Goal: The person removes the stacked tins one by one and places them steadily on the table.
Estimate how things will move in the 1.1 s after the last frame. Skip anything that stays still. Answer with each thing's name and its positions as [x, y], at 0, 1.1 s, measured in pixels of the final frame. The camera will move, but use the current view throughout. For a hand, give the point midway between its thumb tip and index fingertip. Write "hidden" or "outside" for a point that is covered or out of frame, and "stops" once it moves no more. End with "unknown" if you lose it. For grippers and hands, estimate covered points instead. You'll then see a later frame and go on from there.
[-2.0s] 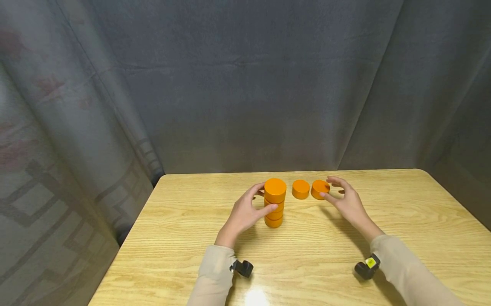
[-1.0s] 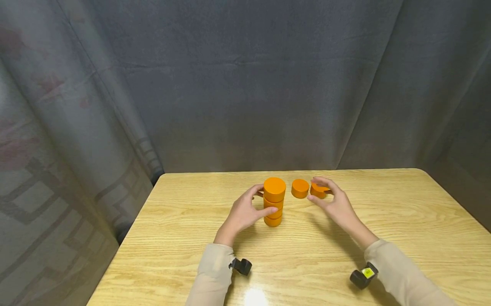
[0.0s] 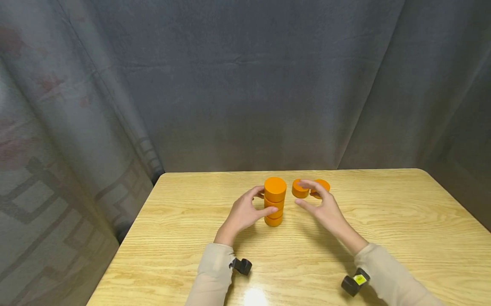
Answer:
right hand: [302, 192] [285, 192]

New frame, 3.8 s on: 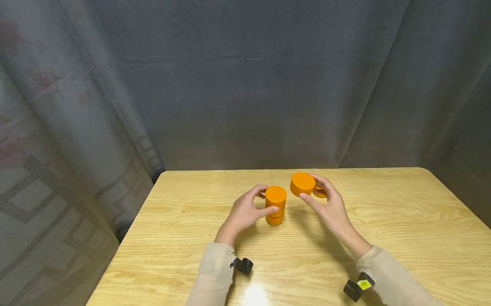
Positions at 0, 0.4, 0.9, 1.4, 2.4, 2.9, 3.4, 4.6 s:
round orange tin: [302, 184] [310, 184] [320, 183] [328, 182] [339, 180] [342, 180] [344, 181] [342, 186]
right hand: [310, 186] [318, 186] [328, 185] [336, 185] [349, 181] [351, 181] [354, 181] [350, 188]

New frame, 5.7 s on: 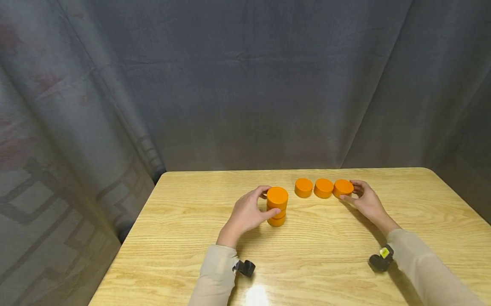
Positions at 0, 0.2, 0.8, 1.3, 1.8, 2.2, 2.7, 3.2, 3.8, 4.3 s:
right hand: [351, 189] [352, 188] [352, 182] [347, 182] [338, 182] [330, 185] [318, 189] [308, 194] [297, 198] [292, 198]

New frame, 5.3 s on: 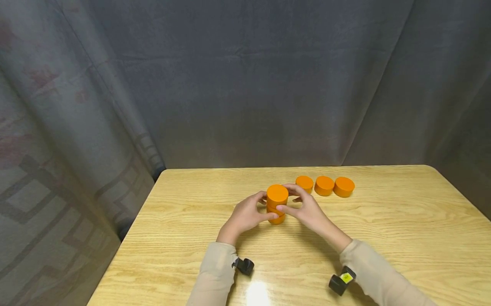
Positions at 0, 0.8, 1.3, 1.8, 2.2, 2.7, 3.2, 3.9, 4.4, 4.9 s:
round orange tin: [277, 196] [277, 195] [279, 195] [282, 196] [287, 198] [295, 199] [302, 199] [315, 199] [325, 196] [335, 195]
right hand: [283, 198] [282, 198] [285, 197] [288, 198] [293, 200] [300, 201] [309, 201] [323, 201] [334, 198] [344, 198]

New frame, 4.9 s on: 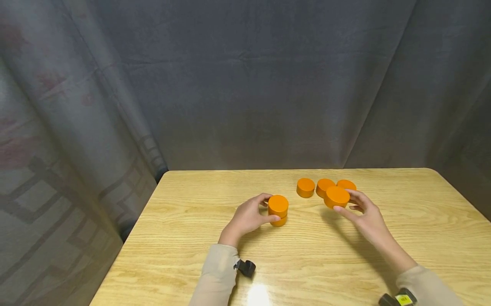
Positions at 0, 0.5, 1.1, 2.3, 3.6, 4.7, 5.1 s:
round orange tin: [337, 197] [346, 196] [359, 192] [372, 190] [367, 188] stops
right hand: [345, 200] [355, 198] [369, 195] [383, 192] [377, 189] stops

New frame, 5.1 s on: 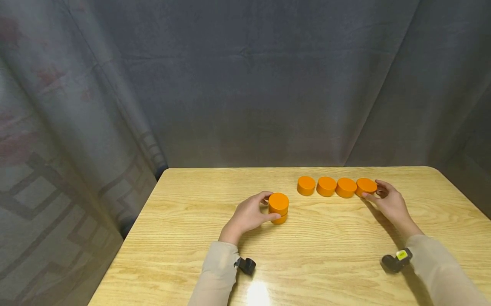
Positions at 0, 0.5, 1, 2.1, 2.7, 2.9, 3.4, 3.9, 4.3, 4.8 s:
right hand: [376, 187] [380, 183] [377, 184] [348, 190] [332, 194] [327, 195] [316, 197] [304, 198] [297, 199] [290, 202]

